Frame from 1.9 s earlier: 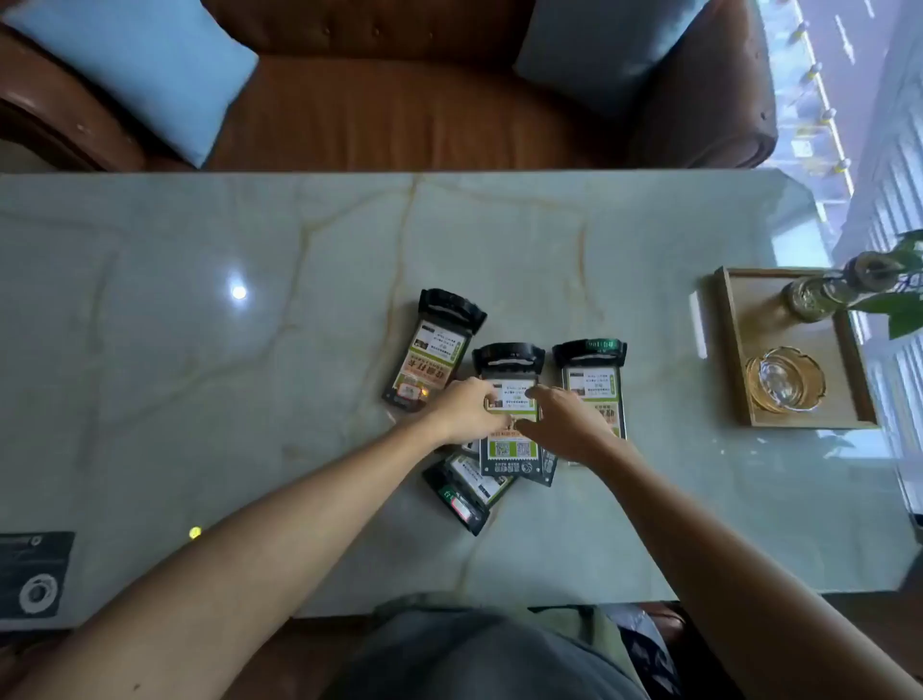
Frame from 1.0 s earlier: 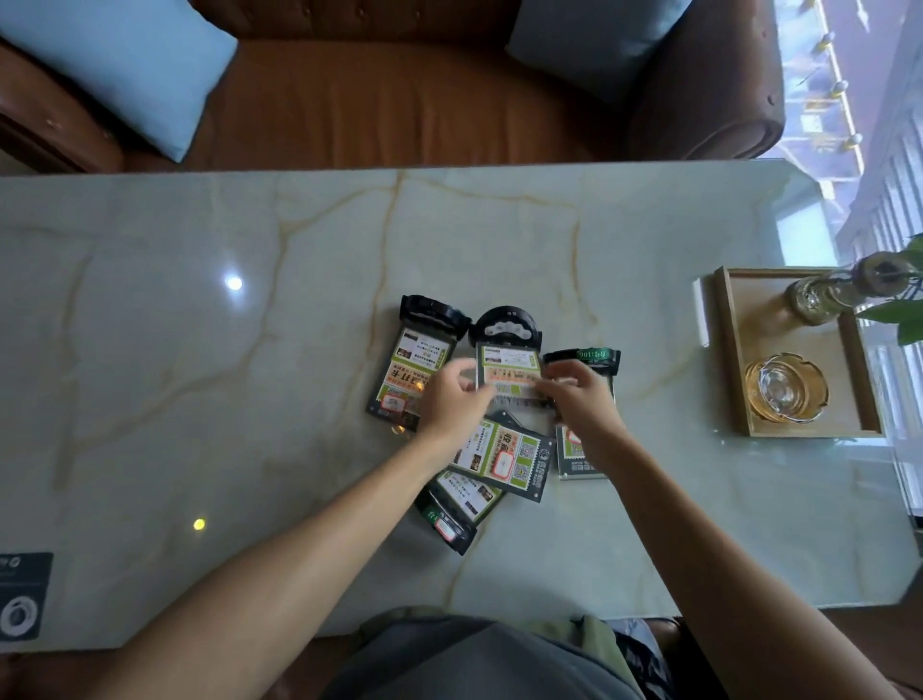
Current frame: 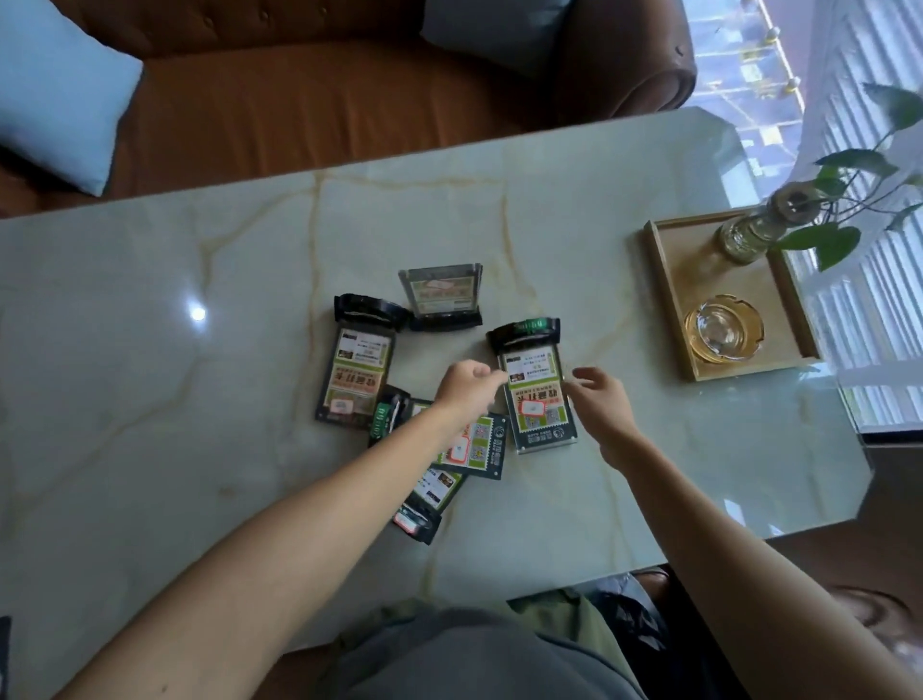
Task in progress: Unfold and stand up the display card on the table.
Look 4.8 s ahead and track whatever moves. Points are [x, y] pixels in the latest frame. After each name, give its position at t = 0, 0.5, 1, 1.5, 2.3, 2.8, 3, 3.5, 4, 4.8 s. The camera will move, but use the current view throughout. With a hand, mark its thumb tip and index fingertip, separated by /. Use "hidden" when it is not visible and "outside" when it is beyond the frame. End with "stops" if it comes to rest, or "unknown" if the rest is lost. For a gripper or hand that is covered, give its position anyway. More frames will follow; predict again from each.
acrylic display card with black base: [534, 385] [536, 384] [552, 333] [556, 292] [548, 294] stops
acrylic display card with black base: [454, 437] [454, 437] [454, 437] [454, 437] [444, 434] [432, 426] [450, 392] [551, 364] stops
acrylic display card with black base: [430, 495] [430, 495] [430, 495] [430, 495] [430, 495] [430, 495] [430, 495] [430, 495] [430, 495] [447, 427]
left hand: [505, 374]/[497, 379] [528, 397]/[526, 407] [536, 356]/[528, 345] [519, 296]/[531, 290] [452, 437]/[457, 396] [432, 412]/[433, 390] [442, 373]/[444, 369] [538, 355]/[528, 357] [491, 381]/[482, 352] [426, 423]/[425, 416]
right hand: [564, 385]/[571, 375] [563, 407]/[567, 403] [585, 358]/[583, 353] [600, 272]/[574, 285] [486, 471]/[488, 481] [482, 427]/[490, 433] [507, 377]/[501, 381] [600, 352]/[600, 343] [580, 374]/[586, 360] [477, 426]/[475, 421]

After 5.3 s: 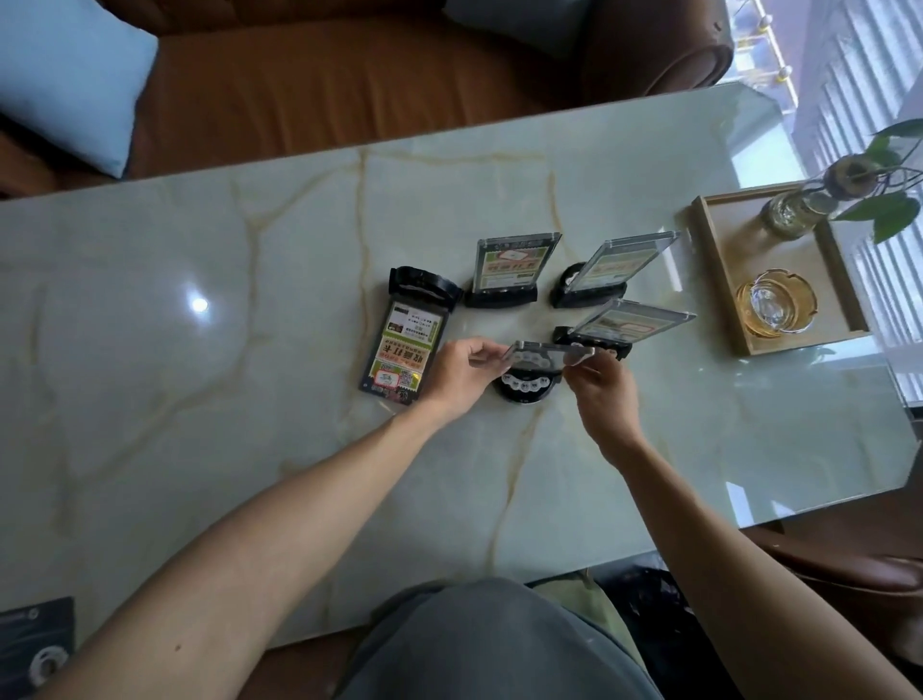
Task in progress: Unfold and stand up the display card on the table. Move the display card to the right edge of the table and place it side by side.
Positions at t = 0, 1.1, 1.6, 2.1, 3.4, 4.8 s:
acrylic display card with black base: [611, 268] [611, 268] [611, 268] [611, 268] [689, 252] [793, 50]
acrylic display card with black base: [620, 328] [620, 328] [620, 328] [620, 328] [663, 321] [737, 59]
acrylic display card with black base: [410, 336] [412, 333] [410, 352] [426, 350] stops
left hand: [514, 362]/[507, 359] [394, 363]/[382, 344] [366, 318]/[370, 349] [461, 266]/[451, 286] [667, 283]/[665, 287] [755, 14]/[752, 21]
right hand: [568, 372]/[568, 369] [443, 358]/[439, 347] [457, 324]/[431, 344] [556, 268]/[535, 260] [736, 208]/[723, 220] [849, 7]/outside

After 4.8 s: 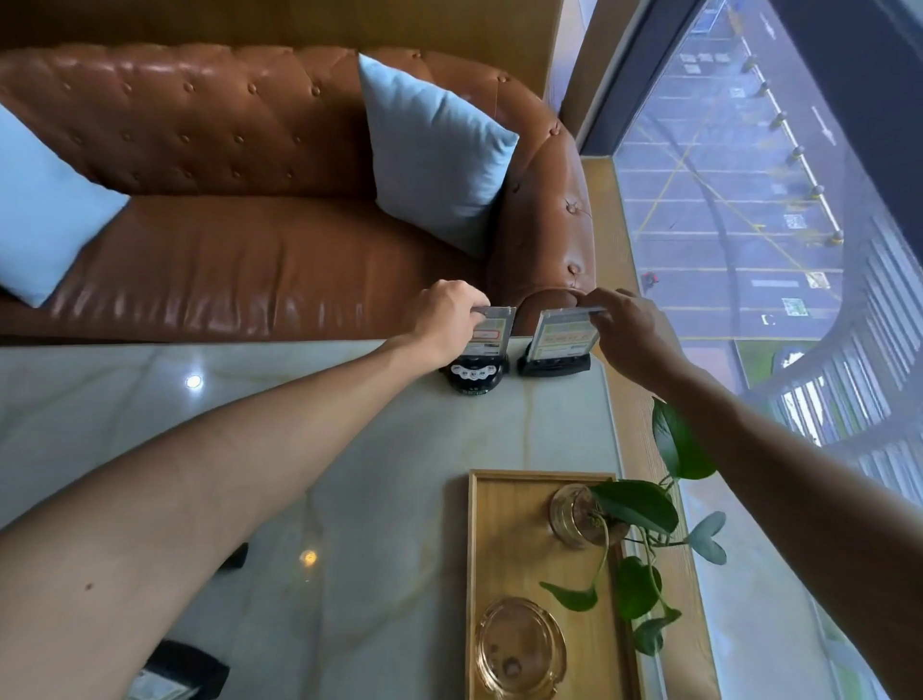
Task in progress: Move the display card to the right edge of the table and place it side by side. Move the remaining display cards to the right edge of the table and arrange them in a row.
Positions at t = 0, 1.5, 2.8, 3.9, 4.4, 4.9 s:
acrylic display card with black base: [156, 554] [156, 554] [323, 363] [364, 337] stops
acrylic display card with black base: outside outside [231, 411] [269, 347] [279, 340] [279, 340]
left hand: [479, 316]/[485, 319] outside [186, 398]/[205, 384] [182, 350]/[192, 314] outside outside
right hand: [602, 316]/[577, 303] [107, 580]/[121, 503] [342, 342]/[334, 327] [347, 326]/[359, 304] outside/[10, 502] outside

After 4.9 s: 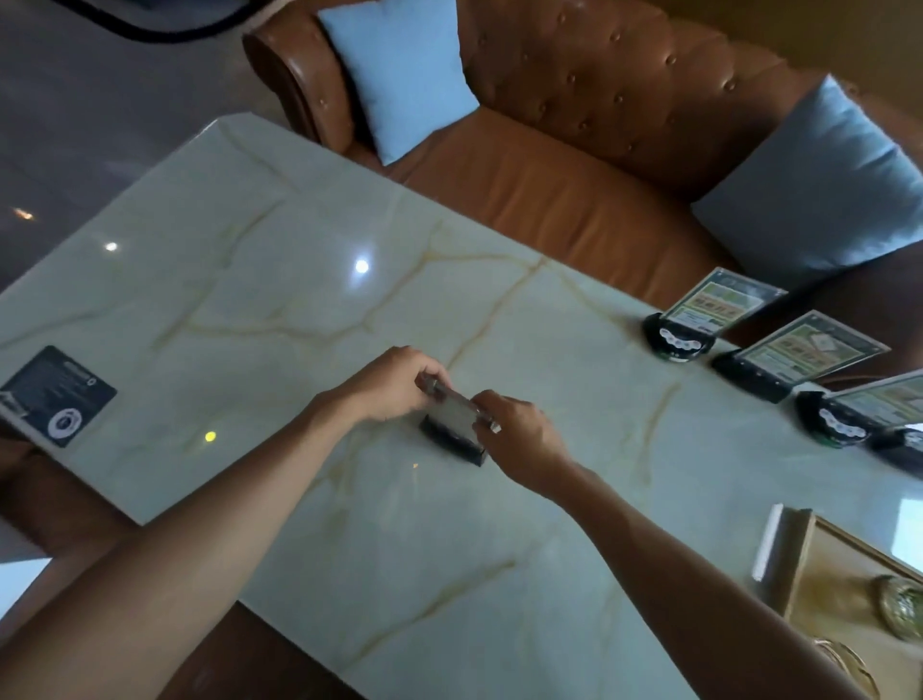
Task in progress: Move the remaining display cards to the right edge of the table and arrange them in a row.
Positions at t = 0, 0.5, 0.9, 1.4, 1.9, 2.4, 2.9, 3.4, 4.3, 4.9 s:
acrylic display card with black base: [903, 447] [903, 447] [903, 447] [903, 447] [903, 447] outside outside outside outside outside
acrylic display card with black base: [870, 408] [870, 408] [870, 408] [870, 408] [870, 408] [870, 408] [892, 410] [901, 410] outside outside
acrylic display card with black base: [457, 420] [581, 303] [616, 277] [633, 274] stops
left hand: [438, 404]/[449, 400] [574, 277]/[583, 274] [610, 252]/[618, 249] [698, 238]/[701, 220] outside outside outside outside outside outside
right hand: [483, 421]/[474, 409] [625, 285]/[618, 277] [661, 260]/[651, 254] [764, 257]/[756, 252] outside outside outside outside outside outside

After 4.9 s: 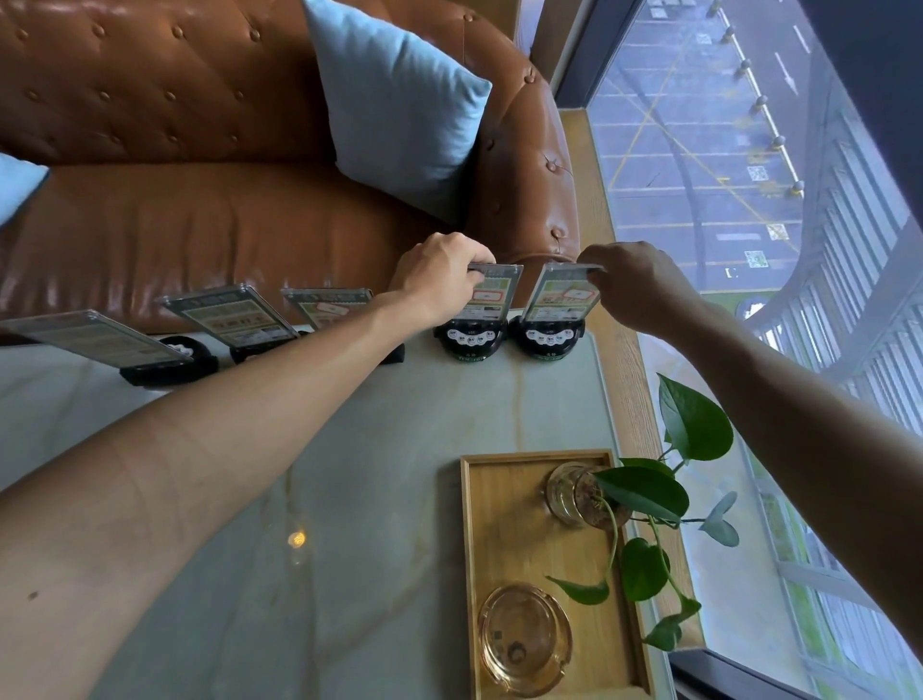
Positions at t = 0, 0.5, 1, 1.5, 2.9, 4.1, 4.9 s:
acrylic display card with black base: [332, 309] [332, 309] [332, 309] [332, 309] [332, 309] [357, 334] [384, 312]
acrylic display card with black base: [555, 309] [556, 310] [554, 312] [555, 311] [542, 294] stops
acrylic display card with black base: [479, 309] [477, 311] [474, 311] [474, 311] [440, 304] stops
left hand: [478, 274]/[497, 270] [478, 278]/[496, 270] [459, 274]/[479, 269] [459, 274]/[479, 269] [372, 284]/[371, 252] [332, 307]/[337, 301] [347, 280]/[364, 271]
right hand: [601, 268]/[580, 265] [599, 270]/[579, 266] [598, 269]/[576, 265] [600, 271]/[582, 267] [539, 230]/[546, 216] [379, 291]/[379, 292] [411, 273]/[401, 272]

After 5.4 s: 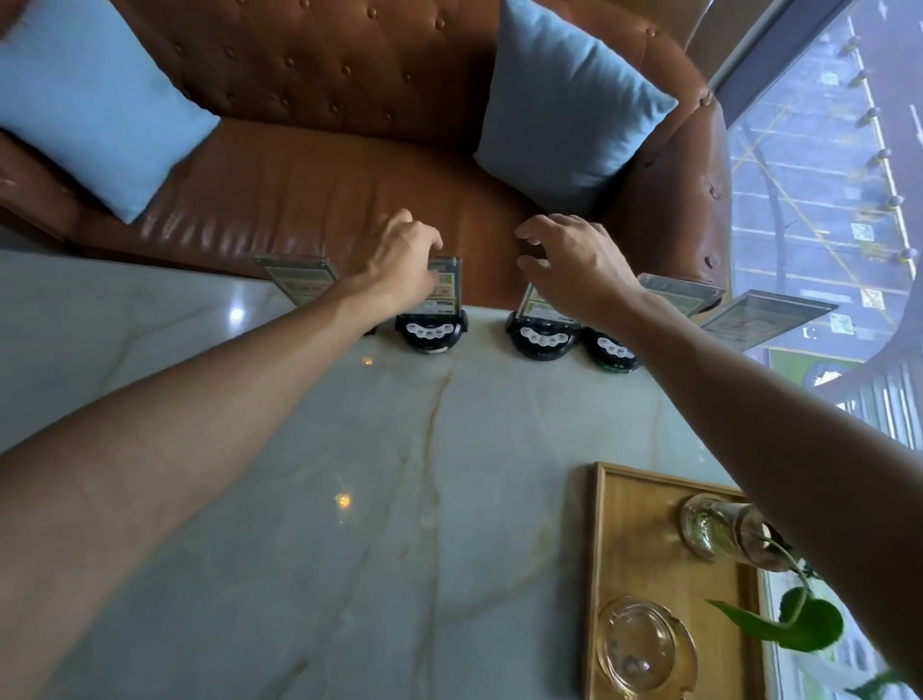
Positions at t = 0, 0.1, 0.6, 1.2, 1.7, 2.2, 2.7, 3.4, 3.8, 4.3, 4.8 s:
acrylic display card with black base: [304, 281] [304, 281] [304, 281] [304, 281] [304, 281] [304, 281] [304, 281] [304, 281] [324, 301] [333, 313] [350, 297]
acrylic display card with black base: [431, 305] [430, 304] [400, 331] [452, 292] [436, 316] [449, 303] [466, 295] [464, 295] [454, 308] stops
left hand: [427, 271]/[435, 250] [418, 268]/[431, 266] [410, 305]/[422, 293] [421, 256]/[442, 254] [449, 306]/[455, 265] [427, 267]/[431, 253] [442, 256]/[450, 250] [422, 249]/[429, 240] [340, 252]/[310, 277] [284, 285]/[290, 267] [305, 258]/[317, 250]
right hand: [531, 254]/[528, 238] [507, 257]/[504, 246] [464, 275]/[429, 240] [475, 262]/[471, 265] [454, 263]/[466, 270] [470, 266]/[455, 271] [499, 252]/[483, 256] [492, 261]/[479, 257] [396, 234]/[395, 231] [340, 269]/[324, 245] [354, 252]/[350, 257]

